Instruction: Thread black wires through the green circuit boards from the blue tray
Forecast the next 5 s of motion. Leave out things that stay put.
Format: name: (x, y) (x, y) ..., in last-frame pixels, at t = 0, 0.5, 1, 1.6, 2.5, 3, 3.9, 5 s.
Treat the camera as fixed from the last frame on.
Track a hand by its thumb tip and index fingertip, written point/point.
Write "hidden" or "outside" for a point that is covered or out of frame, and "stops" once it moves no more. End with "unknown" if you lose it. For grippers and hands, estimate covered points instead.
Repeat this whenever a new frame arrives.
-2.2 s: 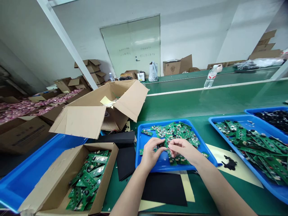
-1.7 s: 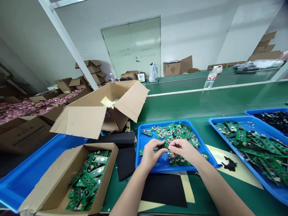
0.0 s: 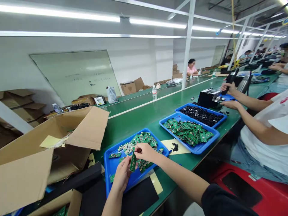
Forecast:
green circuit board: hidden (127, 183) (127, 183) (127, 183) (127, 183) (127, 183) (129, 179) (124, 160)
thin black strip: hidden hidden hidden outside (153, 178) (156, 169) (162, 152) (134, 152)
black foam sheet on yellow backing: (139, 197) (139, 197) (142, 213) outside outside (144, 214) (141, 205) (141, 205)
left hand: (132, 156)/(134, 157) (121, 189)/(119, 189) outside/(114, 213) outside outside outside (133, 187)/(129, 184) (126, 161)/(127, 167)
right hand: (132, 152)/(132, 149) (186, 127)/(187, 125) (180, 131)/(177, 127) outside (161, 159)/(161, 160) unknown

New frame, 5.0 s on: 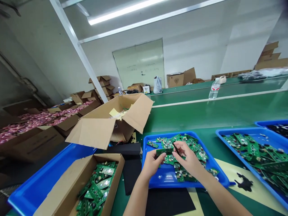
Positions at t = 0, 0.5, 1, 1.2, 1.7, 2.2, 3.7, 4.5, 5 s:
green circuit board: (164, 152) (165, 153) (171, 160) (174, 165) (174, 168) (174, 167) (176, 157) (176, 158) (172, 156)
thin black strip: (176, 148) (196, 154) (178, 152) (176, 154) (173, 155) (174, 154) (177, 151) (176, 150) (172, 151)
left hand: (165, 153)/(165, 159) (168, 152)/(163, 154) (172, 155)/(172, 157) (176, 161)/(176, 161) (175, 159)/(178, 162) (174, 156)/(175, 163) (173, 159)/(177, 149) (174, 159)/(177, 152) (172, 159)/(175, 150)
right hand: (174, 152)/(174, 146) (195, 140)/(195, 138) (181, 153)/(176, 139) (179, 155)/(172, 143) (178, 158)/(169, 149) (178, 157)/(170, 147) (178, 151)/(178, 156) (178, 152)/(179, 157) (176, 156)/(174, 158)

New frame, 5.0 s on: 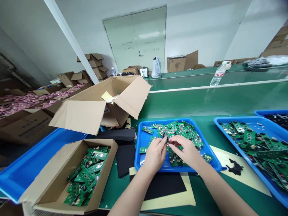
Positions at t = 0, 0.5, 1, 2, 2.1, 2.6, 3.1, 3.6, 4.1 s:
green circuit board: (166, 143) (165, 141) (157, 136) (166, 144) (166, 143) (170, 148) (167, 147) (166, 148) (169, 143)
thin black strip: (167, 138) (172, 141) (178, 149) (181, 164) (182, 164) (172, 149) (171, 140) stops
left hand: (166, 146)/(170, 138) (165, 145)/(168, 134) (158, 139)/(160, 131) (167, 147)/(167, 136) (168, 148)/(168, 137) (171, 151)/(171, 139) (165, 144)/(167, 134) (166, 143)/(172, 139) (169, 146)/(173, 141)
right hand: (171, 144)/(169, 145) (180, 134)/(174, 128) (219, 153)/(189, 135) (169, 148)/(174, 156) (170, 148)/(174, 155) (171, 144)/(174, 148) (173, 142)/(168, 133) (177, 138)/(173, 139) (179, 138)/(176, 126)

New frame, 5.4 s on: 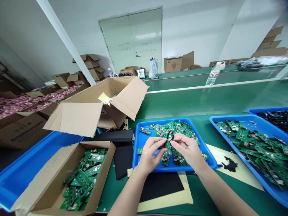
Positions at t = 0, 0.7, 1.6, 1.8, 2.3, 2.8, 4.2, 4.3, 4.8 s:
green circuit board: (168, 143) (160, 141) (166, 146) (167, 146) (167, 146) (165, 144) (167, 155) (168, 154) (156, 143)
thin black strip: (171, 134) (177, 140) (180, 162) (181, 163) (181, 164) (179, 164) hidden hidden hidden
left hand: (166, 149)/(168, 140) (160, 145)/(161, 135) (163, 147)/(167, 139) (164, 149)/(167, 140) (165, 150)/(168, 141) (164, 148)/(166, 140) (166, 150)/(171, 146) (167, 151)/(172, 147) (151, 136)/(152, 131)
right hand: (171, 142)/(172, 145) (170, 141)/(167, 139) (169, 145)/(164, 138) (168, 146)/(163, 139) (168, 145)/(163, 138) (168, 145)/(163, 136) (171, 151)/(159, 140) (171, 151)/(160, 142) (165, 146)/(161, 142)

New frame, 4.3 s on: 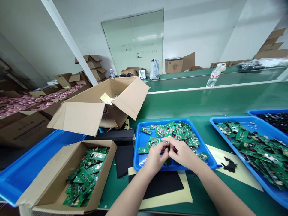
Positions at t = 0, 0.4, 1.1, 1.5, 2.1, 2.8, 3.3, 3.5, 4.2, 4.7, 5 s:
green circuit board: (168, 154) (157, 142) (164, 140) hidden hidden hidden hidden hidden hidden hidden hidden
green circuit board: hidden hidden hidden hidden hidden (167, 143) (157, 142) (160, 145) (157, 142) stops
thin black strip: hidden hidden hidden hidden hidden (188, 164) (168, 152) (168, 153) (170, 148) (172, 148) (176, 158)
left hand: (168, 150)/(172, 147) (152, 135)/(152, 131) (161, 137)/(158, 135) (158, 135)/(158, 133) (166, 149)/(169, 146) (165, 143)/(164, 137) (161, 139)/(161, 139) (171, 148)/(166, 144) (167, 144)/(163, 142) (166, 140)/(165, 141) (164, 140)/(163, 141)
right hand: (171, 151)/(160, 142) (166, 146)/(161, 142) (170, 147)/(174, 149) (254, 141)/(259, 140) (180, 150)/(184, 152) (164, 143)/(171, 148) (174, 139)/(168, 135) (175, 141)/(168, 136) (170, 143)/(168, 142) (169, 144)/(172, 148) (172, 147)/(175, 151)

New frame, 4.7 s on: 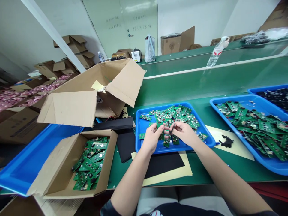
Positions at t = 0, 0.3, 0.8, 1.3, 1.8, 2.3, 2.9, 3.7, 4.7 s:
green circuit board: (160, 128) (158, 128) (166, 136) (166, 135) (167, 135) (169, 134) (169, 133) (167, 134) (169, 132)
thin black strip: (171, 132) (176, 141) (178, 140) (176, 135) (174, 135) (174, 127) (173, 124) (169, 124) (185, 144)
left hand: (166, 125)/(164, 125) (164, 125)/(163, 126) (168, 132)/(167, 137) (168, 132)/(168, 138) (168, 130)/(167, 138) (170, 131)/(167, 139) (170, 133)/(173, 127) (166, 129)/(166, 121) (173, 136)/(170, 127)
right hand: (168, 129)/(172, 132) (172, 131)/(175, 134) (173, 136)/(175, 139) (173, 137)/(175, 139) (173, 136)/(175, 139) (174, 128)/(172, 128) (173, 126)/(174, 130) (172, 132)/(168, 130) (171, 133)/(174, 139)

